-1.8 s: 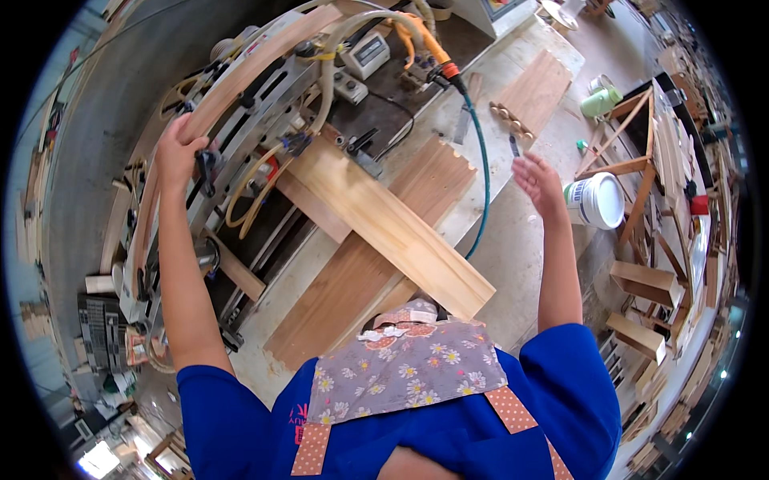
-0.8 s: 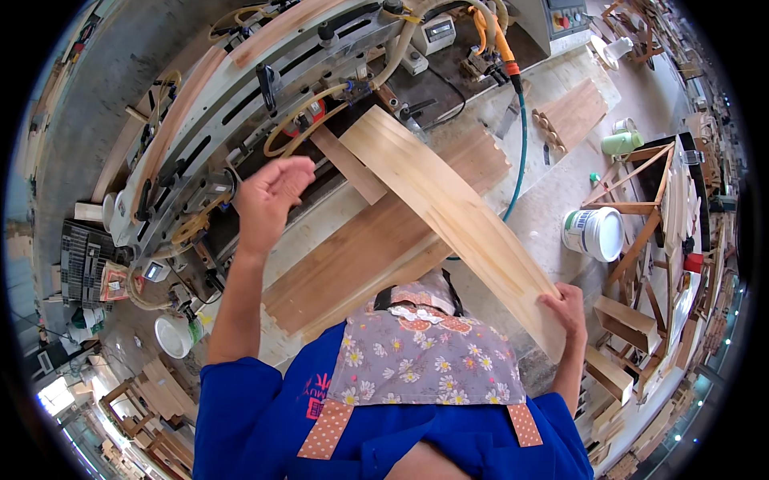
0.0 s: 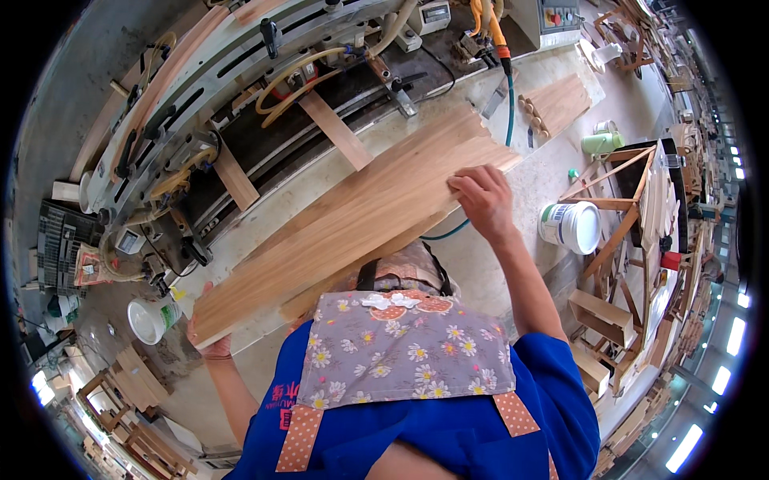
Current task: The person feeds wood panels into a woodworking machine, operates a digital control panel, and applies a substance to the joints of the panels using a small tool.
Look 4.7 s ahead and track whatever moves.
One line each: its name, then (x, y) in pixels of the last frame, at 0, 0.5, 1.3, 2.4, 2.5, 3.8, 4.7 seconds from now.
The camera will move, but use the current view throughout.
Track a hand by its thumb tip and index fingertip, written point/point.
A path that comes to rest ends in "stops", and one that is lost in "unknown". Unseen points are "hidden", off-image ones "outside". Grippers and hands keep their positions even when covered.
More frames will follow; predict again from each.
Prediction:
long wooden panel with notched ends: (348, 234) (356, 222) (364, 209) (401, 178) stops
flat metal chisel with wooden handle: (496, 97) (496, 97) (496, 97) (498, 84) (503, 81) (487, 157) (508, 158)
left hand: (188, 314)/(207, 283) (234, 302)/(235, 290) (417, 212)/(415, 172) (439, 183)/(432, 132) (438, 183)/(431, 132) (441, 180)/(439, 128) (441, 180)/(438, 128)
right hand: (463, 192)/(456, 182) (453, 183)/(443, 162) (517, 150)/(522, 129) (513, 92)/(514, 82) (517, 93)/(518, 82) (495, 178)/(494, 164) (517, 178)/(514, 162)

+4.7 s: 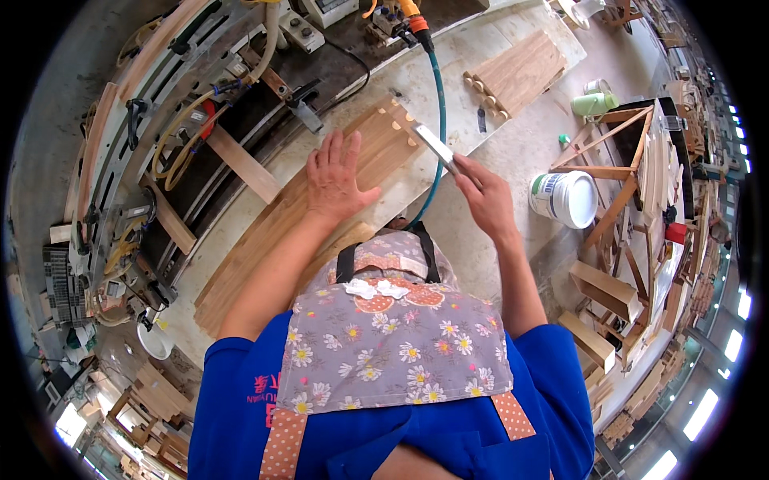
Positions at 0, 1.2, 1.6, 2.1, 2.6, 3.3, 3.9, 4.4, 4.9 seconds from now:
flat metal chisel with wooden handle: (445, 156) (427, 163) (434, 154) (445, 165) (443, 163) (436, 155) (443, 138) (441, 152) (425, 128)
right hand: (460, 177)/(457, 157) (440, 199)/(441, 175) (442, 183)/(446, 161) (454, 189)/(455, 171) (454, 190)/(457, 169) (446, 183)/(450, 162) (461, 152)/(457, 137) (453, 176)/(453, 155) (436, 153)/(438, 133)

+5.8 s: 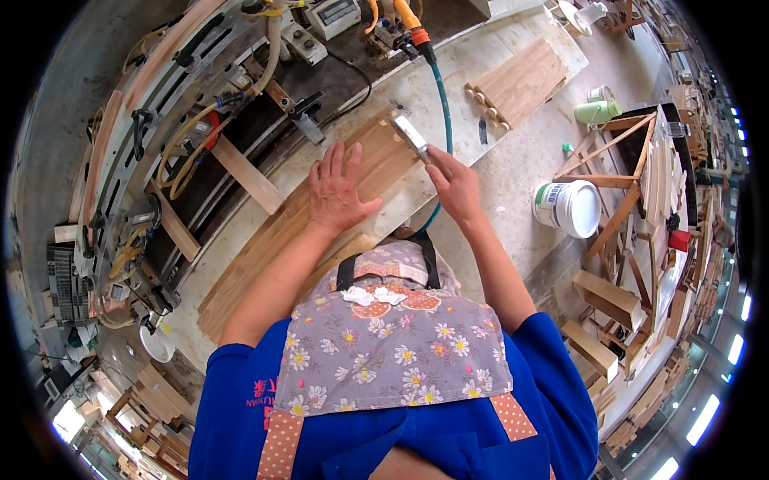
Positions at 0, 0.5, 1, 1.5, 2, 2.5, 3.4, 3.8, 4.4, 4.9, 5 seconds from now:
long wooden panel with notched ends: (302, 221) (302, 221) (302, 221) (292, 237) (296, 232) (303, 228) (255, 282) stops
flat metal chisel with wooden handle: (417, 143) (423, 152) (432, 142) (407, 131) (447, 162) (456, 168) (215, 287) (212, 285) (221, 261) (248, 230) (248, 230)
left hand: (374, 199)/(359, 144) (374, 199)/(357, 145) (373, 200)/(356, 149) (363, 221)/(346, 172) (352, 224)/(330, 176) (367, 194)/(345, 147) (335, 235)/(290, 204) (340, 233)/(297, 199) (337, 219)/(298, 195) (222, 270)/(213, 266) (220, 270)/(212, 268)
right hand: (430, 168)/(432, 148) (435, 175)/(435, 156) (447, 161)/(448, 141) (423, 151)/(423, 133) (462, 184)/(462, 166) (470, 195)/(471, 175) (236, 278)/(217, 274) (223, 275)/(209, 272) (232, 257)/(235, 254) (269, 236)/(280, 228) (267, 236)/(277, 229)

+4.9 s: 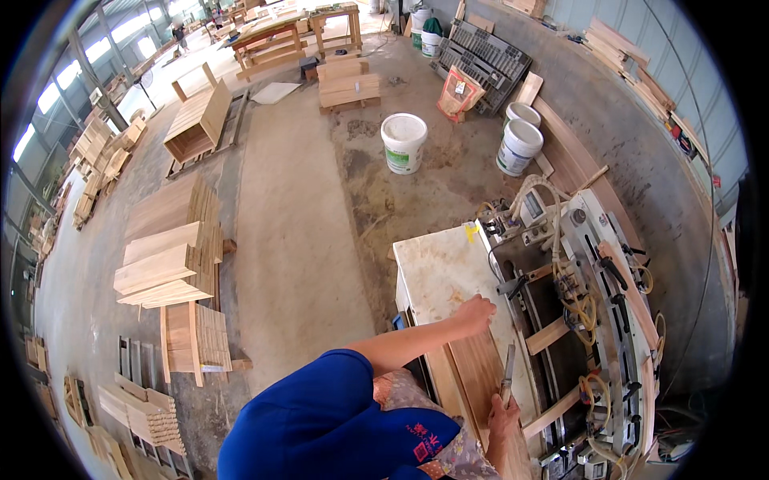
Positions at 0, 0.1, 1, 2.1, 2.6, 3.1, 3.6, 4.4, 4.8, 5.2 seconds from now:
flat metal chisel with wooden handle: (507, 377) (508, 379) (510, 380) (494, 341) (492, 337) (494, 335) (501, 346) (490, 358) (487, 347) (485, 346)
left hand: (484, 325)/(490, 315) (485, 322)/(488, 312) (481, 318)/(480, 313) (465, 322)/(464, 309) (465, 333)/(466, 309) (463, 333)/(465, 311) (463, 333)/(465, 313) (472, 315)/(467, 314) stops
right hand: (496, 395)/(496, 403) (498, 395)/(497, 402) (496, 396)/(497, 401) (492, 358)/(500, 355) (494, 353)/(498, 364) (498, 351)/(503, 355) (506, 361)/(499, 378) (491, 377)/(495, 376) (486, 363)/(493, 362) (485, 361)/(488, 369)

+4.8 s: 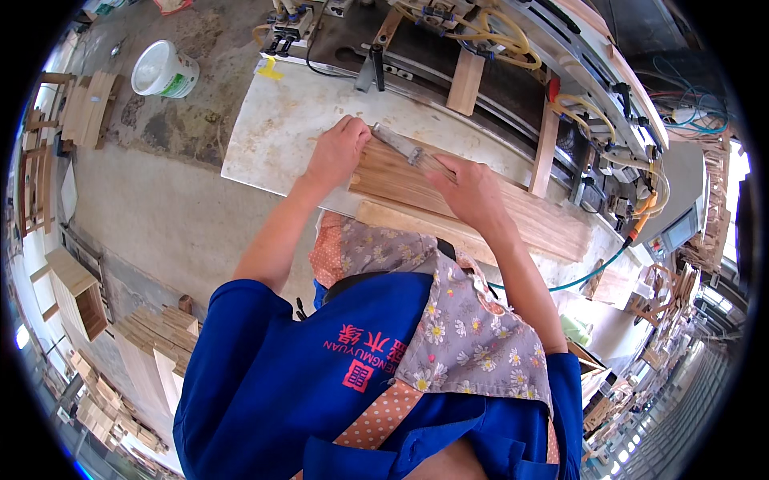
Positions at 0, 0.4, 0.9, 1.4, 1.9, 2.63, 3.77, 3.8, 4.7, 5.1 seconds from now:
flat metal chisel with wooden handle: (415, 155) (412, 158) (425, 164) (418, 156) (417, 156) (414, 165) (412, 179) (415, 180) (408, 193) (418, 195)
left hand: (367, 136)/(361, 135) (367, 139)/(363, 139) (352, 128)/(348, 132) (367, 149)/(362, 141) (362, 141)/(360, 143) (362, 143)/(355, 143) (364, 204)/(350, 168) stops
right hand: (432, 174)/(438, 161) (429, 176)/(440, 174) (445, 184)/(448, 175) (438, 177)/(445, 158) (437, 178)/(445, 161) (436, 184)/(439, 170) (441, 194)/(442, 177) (441, 194)/(442, 176) (432, 205)/(432, 188) (440, 207)/(440, 191)

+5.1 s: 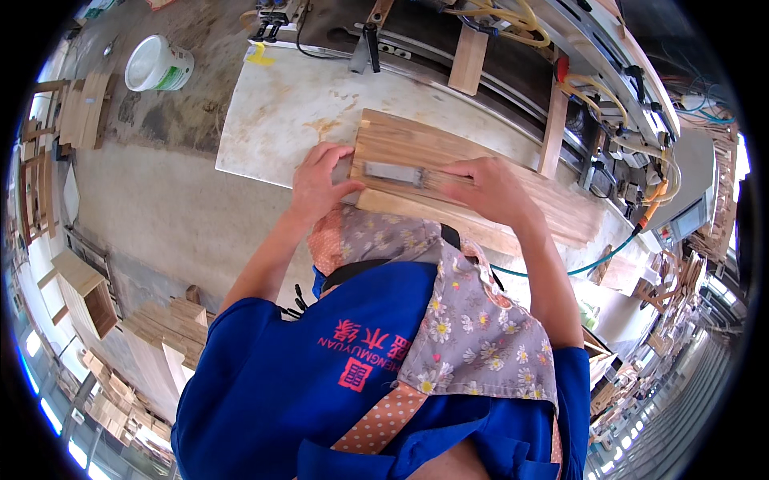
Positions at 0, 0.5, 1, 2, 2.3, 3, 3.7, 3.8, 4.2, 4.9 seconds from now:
long wooden panel with notched ends: (476, 176) (476, 176) (485, 178) (499, 184) stops
flat metal chisel with wooden handle: (419, 176) (422, 182) (475, 157) (413, 151) (410, 155) (412, 162) (408, 180) (407, 178) (411, 176) (474, 169)
left hand: (361, 187)/(350, 152) (361, 187)/(351, 150) (381, 182)/(381, 140) (357, 183)/(348, 157) (354, 182)/(348, 158) (351, 183)/(346, 160) (348, 183)/(345, 159) (348, 182)/(346, 158) (346, 183)/(344, 158) (364, 124)/(358, 125)
right hand: (443, 189)/(443, 172) (446, 194)/(451, 176) (498, 181)/(494, 168) (442, 164)/(441, 149) (432, 168)/(435, 152) (441, 175)/(445, 158) (430, 189)/(436, 172) (430, 189)/(435, 172) (437, 185)/(440, 169) (491, 192)/(490, 180)

